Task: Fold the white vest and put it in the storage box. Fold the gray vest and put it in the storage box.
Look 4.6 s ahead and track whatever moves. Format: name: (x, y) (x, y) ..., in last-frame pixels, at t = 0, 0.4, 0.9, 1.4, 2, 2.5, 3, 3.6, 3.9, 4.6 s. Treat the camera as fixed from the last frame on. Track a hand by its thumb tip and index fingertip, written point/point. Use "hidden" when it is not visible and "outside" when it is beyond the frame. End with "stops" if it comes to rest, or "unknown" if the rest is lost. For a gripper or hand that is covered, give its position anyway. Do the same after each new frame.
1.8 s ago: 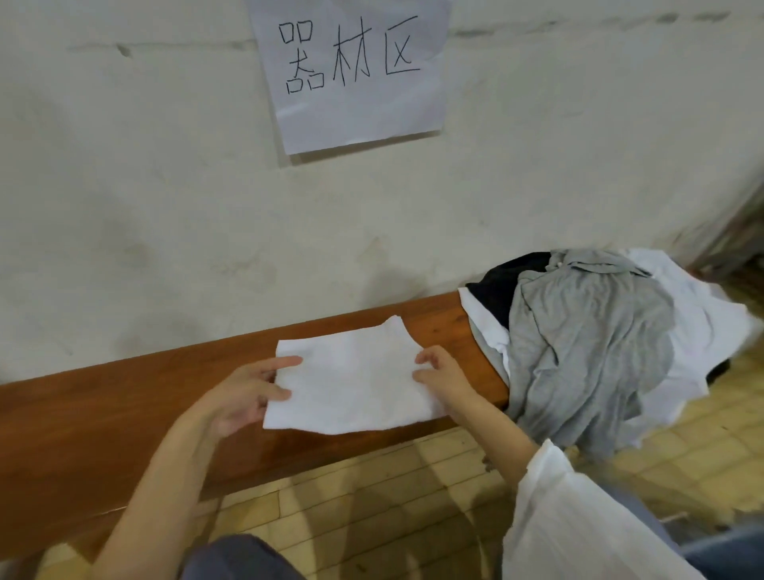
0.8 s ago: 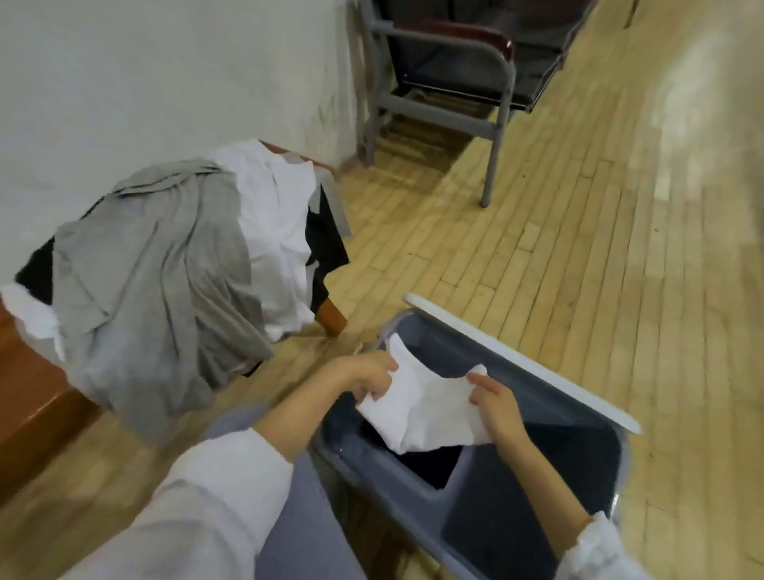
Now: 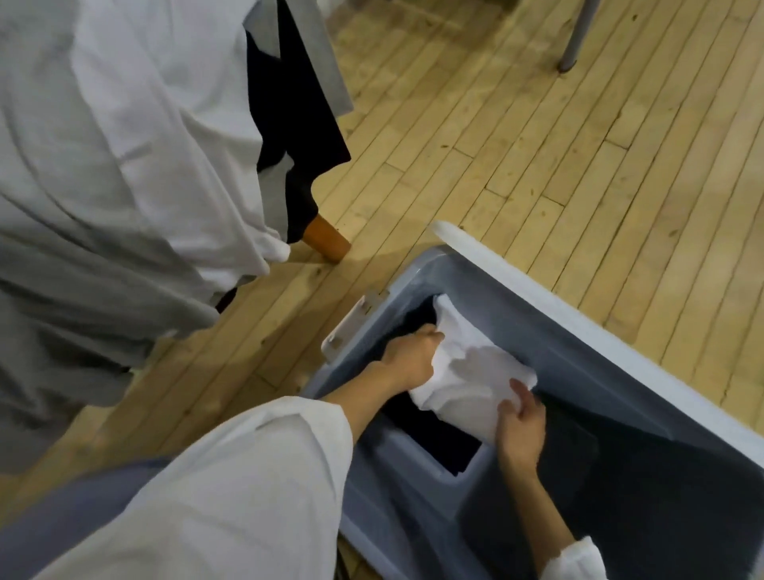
white vest: (472, 375) (453, 388) (448, 383) (439, 398) (462, 393) hidden hidden hidden hidden hidden
gray vest: (54, 251) (54, 251) (54, 251) (54, 251) (54, 251) (54, 251) outside outside outside outside
left hand: (422, 357)/(439, 333) (398, 369)/(406, 347) (407, 394)/(410, 349) (404, 398)/(415, 360) (403, 338)/(406, 344) outside outside outside outside outside
right hand: (507, 402)/(511, 381) (475, 440)/(487, 414) (428, 402)/(480, 362) (411, 344)/(422, 314) (415, 344)/(400, 338) outside outside outside outside outside

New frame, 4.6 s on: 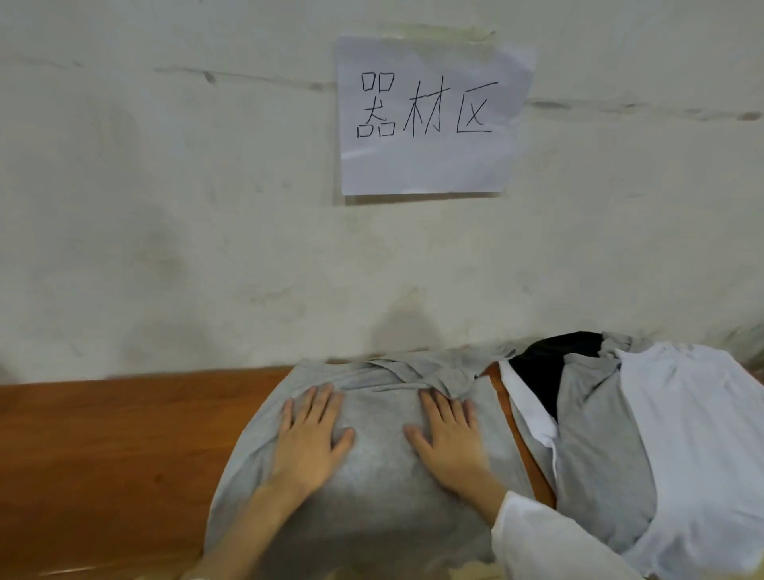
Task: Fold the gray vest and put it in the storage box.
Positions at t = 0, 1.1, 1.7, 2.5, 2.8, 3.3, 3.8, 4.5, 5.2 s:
gray vest: (372, 454) (369, 462) (364, 457) (355, 464) (361, 461) (364, 455) (368, 466) (368, 446) (365, 442)
left hand: (353, 430)/(339, 395) (347, 507)/(304, 457) outside outside outside (229, 577)/(235, 543) (149, 513)/(168, 507) (195, 385)/(202, 396) (255, 465)/(236, 440)
right hand: (411, 423)/(425, 382) (424, 507)/(440, 436) outside/(466, 578) outside outside (501, 535)/(490, 521) (557, 485)/(554, 505) (507, 369)/(510, 394) (440, 443)/(444, 414)

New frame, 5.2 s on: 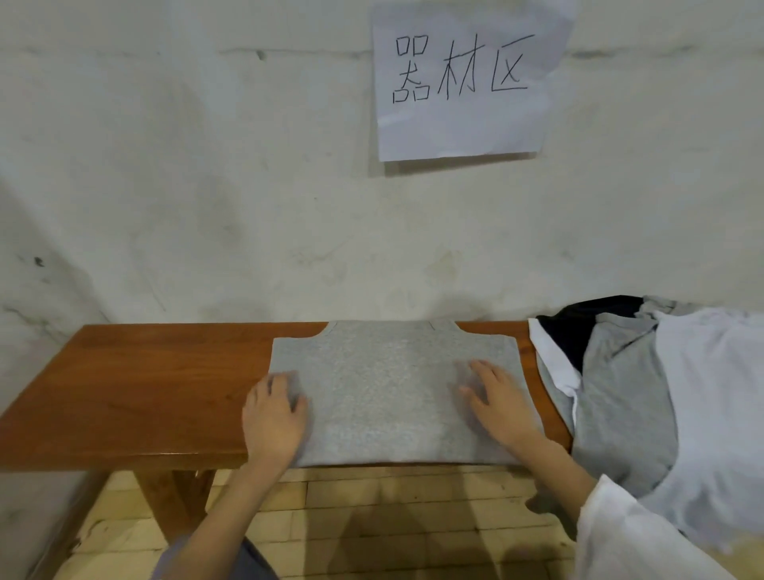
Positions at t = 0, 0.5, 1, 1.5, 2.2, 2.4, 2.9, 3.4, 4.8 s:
gray vest: (400, 395) (397, 402) (397, 400) (397, 419) (406, 439) (406, 448) (409, 385) (394, 370) (407, 399)
left hand: (303, 391)/(288, 372) (284, 444)/(291, 453) (267, 434)/(270, 441) (290, 465)/(295, 467) (200, 433)/(196, 447) (202, 439)/(193, 461) (243, 330)/(250, 330) (370, 372)/(355, 341) (300, 340)/(301, 339)
right hand: (463, 385)/(469, 362) (522, 451)/(507, 461) (529, 423)/(526, 429) (524, 452)/(518, 454) (637, 413)/(613, 403) (647, 416)/(623, 406) (586, 332)/(568, 329) (429, 368)/(452, 342) (520, 329)/(523, 327)

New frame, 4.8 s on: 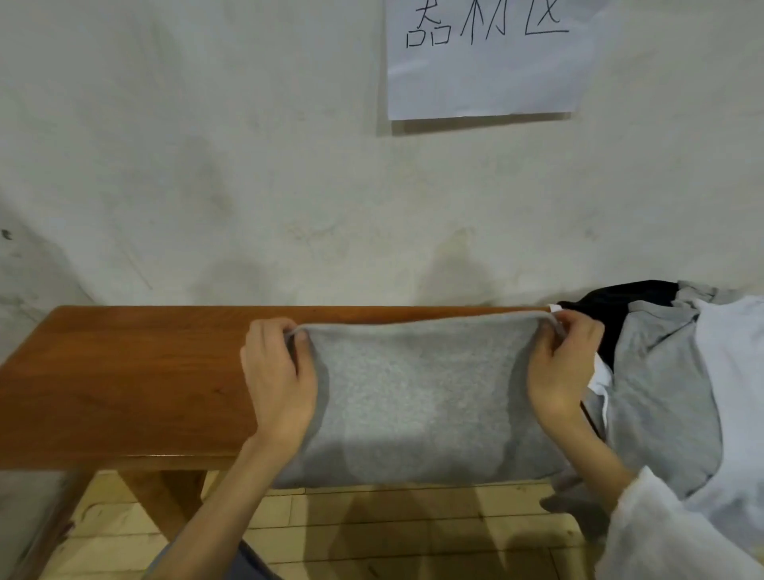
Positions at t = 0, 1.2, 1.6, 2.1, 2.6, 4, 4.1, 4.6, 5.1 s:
gray vest: (420, 401) (419, 399) (418, 398) (413, 418) (418, 460) (428, 395) (427, 393) (433, 384) (431, 361)
left hand: (297, 331)/(298, 330) (423, 381)/(419, 345) (408, 413)/(399, 350) (394, 460)/(391, 389) (386, 431)/(378, 434) (365, 349)/(349, 332) (372, 335)/(366, 303) (373, 318)/(369, 311) (352, 377)/(377, 365)
right hand: (551, 321)/(553, 318) (431, 392)/(450, 349) (448, 399)/(453, 346) (448, 448)/(454, 390) (463, 440)/(491, 458) (484, 358)/(502, 331) (478, 344)/(501, 310) (503, 321)/(496, 318) (520, 392)/(498, 374)

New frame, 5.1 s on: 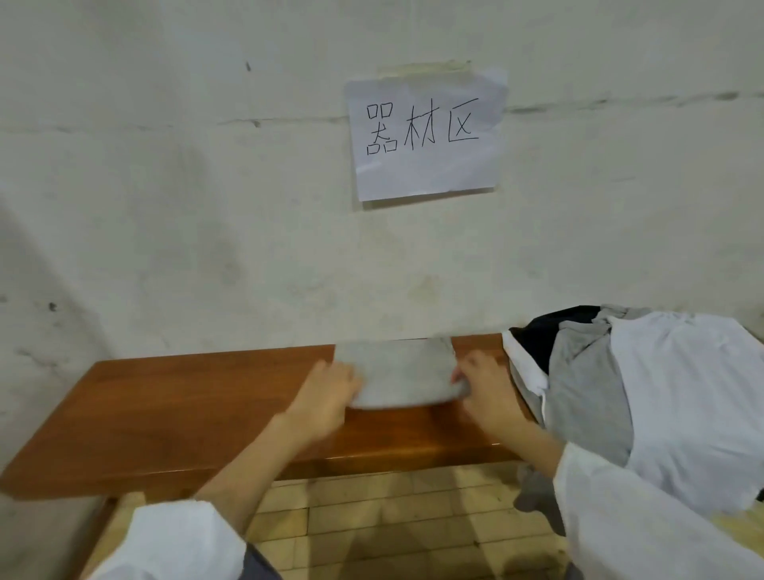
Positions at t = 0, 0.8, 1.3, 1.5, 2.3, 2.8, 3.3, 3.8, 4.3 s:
gray vest: (400, 373) (398, 400) (400, 388) (397, 388) (435, 409) outside outside outside outside
left hand: (340, 389)/(359, 379) (344, 365)/(344, 361) (375, 356)/(367, 342) (387, 377)/(375, 358) (391, 390)/(397, 350) (710, 488)/(737, 482) outside outside outside
right hand: (470, 393)/(453, 381) (441, 358)/(441, 353) (425, 358)/(429, 342) (407, 381)/(416, 364) (479, 395)/(466, 374) outside outside outside outside

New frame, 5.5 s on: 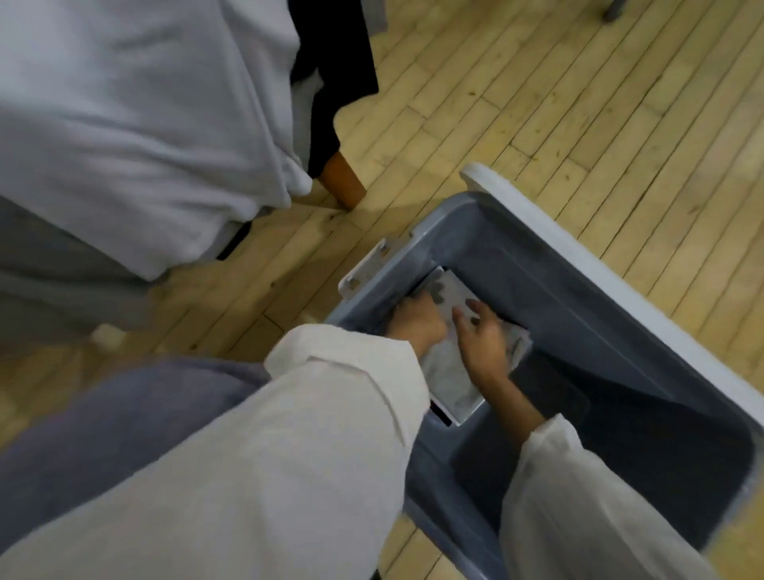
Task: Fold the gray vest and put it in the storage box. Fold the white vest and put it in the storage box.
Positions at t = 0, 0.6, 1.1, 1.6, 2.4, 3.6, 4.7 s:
white vest: (143, 120) (143, 120) (243, 46) (220, 38) outside outside outside
left hand: (436, 312)/(424, 301) (111, 64)/(144, 100) outside outside outside outside outside
right hand: (458, 308)/(465, 302) (78, 21)/(115, 61) outside outside outside outside outside

